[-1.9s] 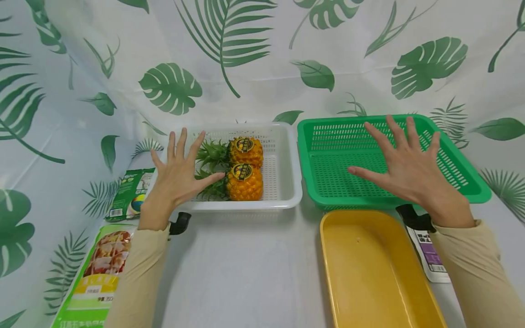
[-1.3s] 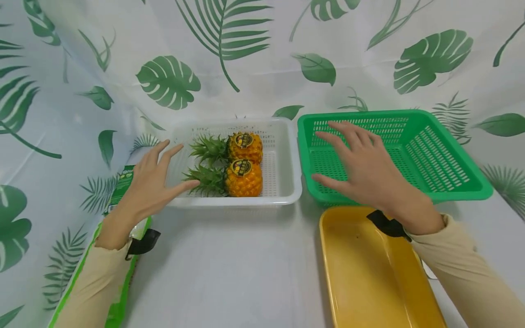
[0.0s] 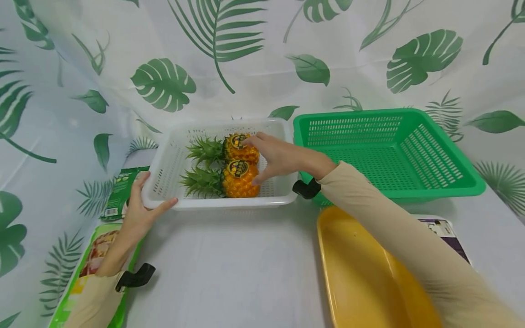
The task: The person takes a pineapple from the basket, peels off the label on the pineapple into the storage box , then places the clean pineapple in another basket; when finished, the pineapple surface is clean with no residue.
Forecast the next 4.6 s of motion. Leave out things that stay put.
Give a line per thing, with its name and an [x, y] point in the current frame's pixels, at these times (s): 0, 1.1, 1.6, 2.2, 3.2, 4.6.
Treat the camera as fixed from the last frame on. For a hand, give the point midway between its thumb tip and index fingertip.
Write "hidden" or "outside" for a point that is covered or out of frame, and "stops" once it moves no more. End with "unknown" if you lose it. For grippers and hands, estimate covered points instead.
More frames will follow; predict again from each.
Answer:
small pineapple: [231, 181] [228, 183] [226, 183] [226, 184] [229, 173] [247, 239]
round black and gold label: [238, 169] [238, 169] [232, 174] [232, 174] [238, 164] [258, 228]
right hand: [256, 163] [250, 174] [244, 181] [242, 182] [247, 173] [266, 238]

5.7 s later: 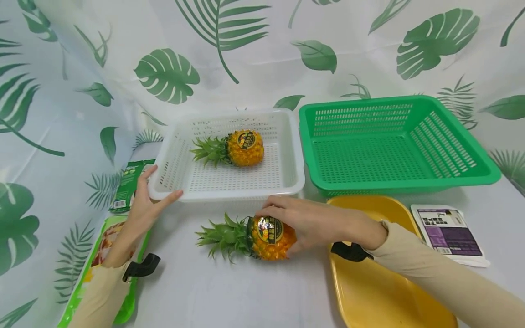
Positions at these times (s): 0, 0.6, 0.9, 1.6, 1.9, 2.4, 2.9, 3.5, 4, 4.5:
round black and gold label: [269, 229] [269, 227] [270, 225] [270, 225] [270, 225] [270, 225] [270, 225] [271, 226] [285, 229] [350, 230]
left hand: [176, 177] [237, 218] [258, 233] [256, 234] stops
right hand: [279, 236] [279, 233] [279, 233] [279, 232] [280, 232] [279, 223] [270, 227] [273, 230] [294, 227] [359, 229]

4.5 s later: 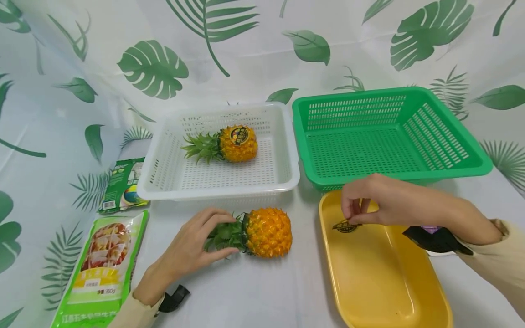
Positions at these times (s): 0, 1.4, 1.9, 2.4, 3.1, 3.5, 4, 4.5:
round black and gold label: [346, 226] [344, 251] stops
right hand: [355, 224] [349, 245] [349, 238] [321, 223] [270, 233] [271, 235] stops

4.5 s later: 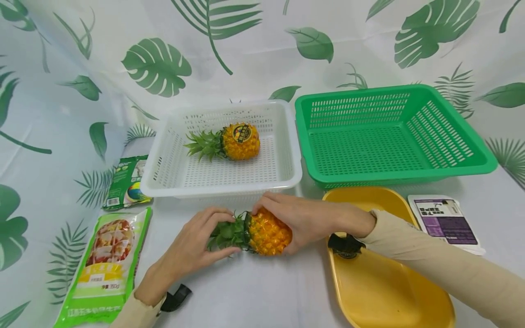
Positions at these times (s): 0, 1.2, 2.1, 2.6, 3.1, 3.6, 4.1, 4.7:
small pineapple: [258, 232] [375, 166] [415, 134] [406, 147] [402, 152] stops
left hand: [248, 233] [289, 205] [333, 174] [333, 161] stops
right hand: [276, 234] [402, 172] [437, 135] [428, 150] [422, 152] [414, 149] [419, 142] [415, 149]

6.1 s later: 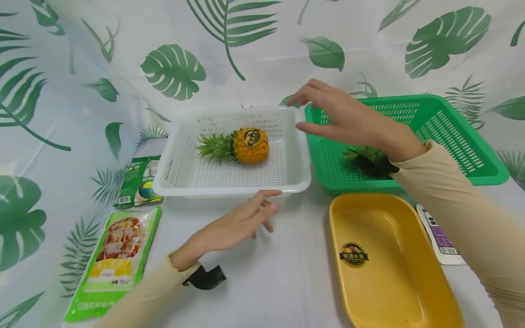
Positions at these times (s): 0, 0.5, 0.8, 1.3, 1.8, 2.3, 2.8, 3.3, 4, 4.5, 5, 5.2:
small pineapple: [240, 146] [240, 146] [240, 146] [240, 146] [240, 145] [240, 145] [237, 144] [229, 129] [255, 199] [268, 240] [273, 234] [275, 230]
round black and gold label: [252, 137] [252, 137] [252, 137] [252, 137] [252, 137] [252, 136] [249, 135] [248, 123] [282, 191] [295, 231] [296, 230] [295, 225]
left hand: [288, 196] [184, 165] [181, 169] stops
right hand: [302, 118] [262, 119] [253, 127] [255, 138] [255, 143] [257, 142] [253, 141] [250, 129] [277, 194] [289, 233] [293, 230] [295, 229]

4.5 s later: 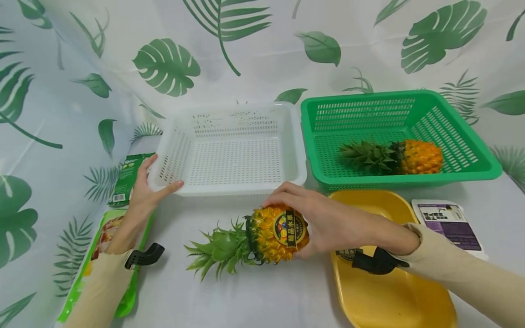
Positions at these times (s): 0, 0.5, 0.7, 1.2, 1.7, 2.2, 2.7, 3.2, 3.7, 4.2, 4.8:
small pineapple: [262, 237] [268, 231] stops
left hand: [177, 167] [176, 167] [177, 167] [177, 167] [173, 167] [239, 205] [262, 226] stops
right hand: [284, 230] [289, 227] [290, 225] [291, 225] [291, 223] [290, 223] [291, 222] [293, 223] [300, 217] [291, 223] [289, 222]

